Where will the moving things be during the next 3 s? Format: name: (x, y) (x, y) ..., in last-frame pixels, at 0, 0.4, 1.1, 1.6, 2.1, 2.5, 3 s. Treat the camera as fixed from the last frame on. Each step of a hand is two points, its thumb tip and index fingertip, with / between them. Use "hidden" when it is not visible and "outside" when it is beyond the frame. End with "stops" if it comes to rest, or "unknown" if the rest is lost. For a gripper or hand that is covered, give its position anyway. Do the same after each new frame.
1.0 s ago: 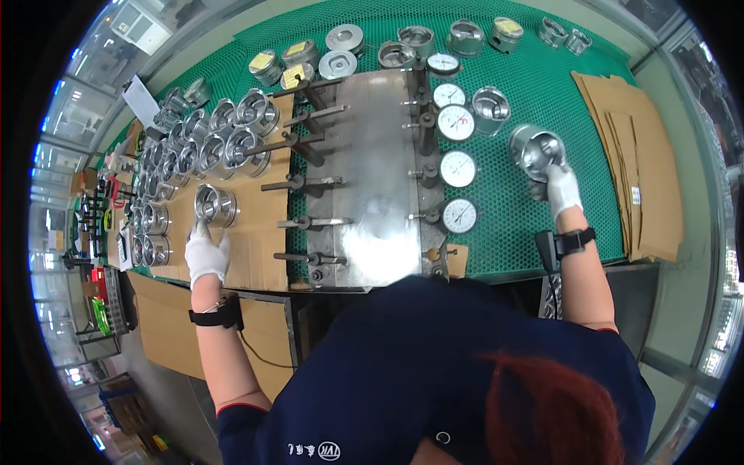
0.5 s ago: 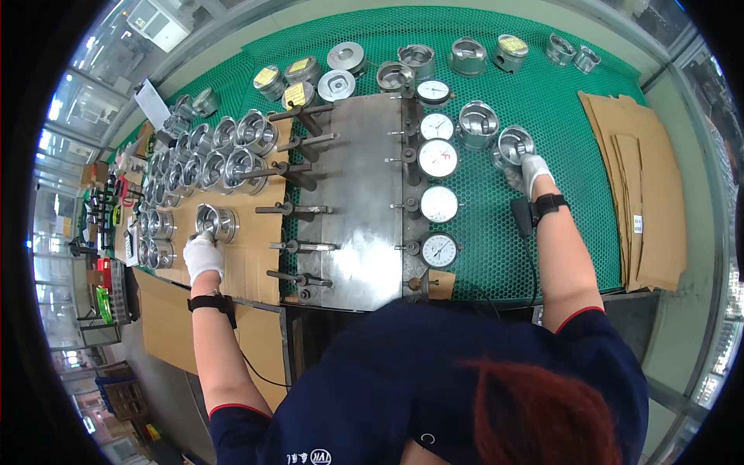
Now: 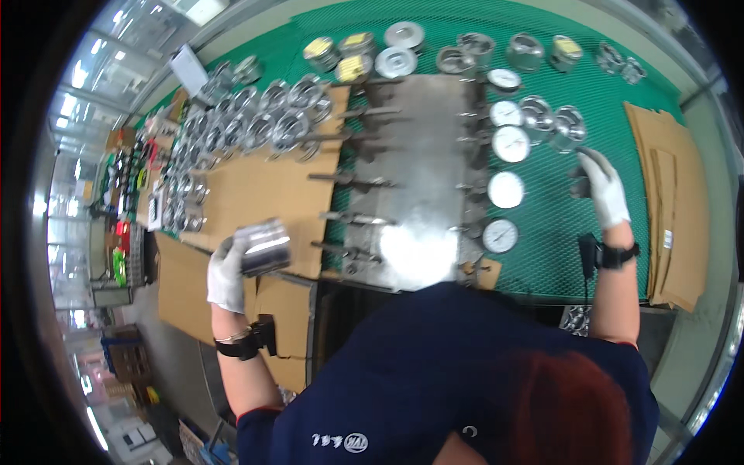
shiny metal piston: (263, 246) (403, 256) (434, 223) (432, 218) (429, 218) (590, 215) (598, 148)
left hand: (241, 240)/(246, 234) (363, 256)/(378, 232) (431, 257)/(422, 191) (432, 253)/(420, 183) (420, 246)/(418, 191) (376, 232)/(385, 207) (277, 223)/(274, 210)
right hand: (584, 156)/(576, 150) (411, 294)/(423, 202) (434, 285)/(458, 238) (433, 281)/(460, 235) (433, 285)/(463, 232) (603, 228)/(605, 201) (601, 149)/(592, 155)

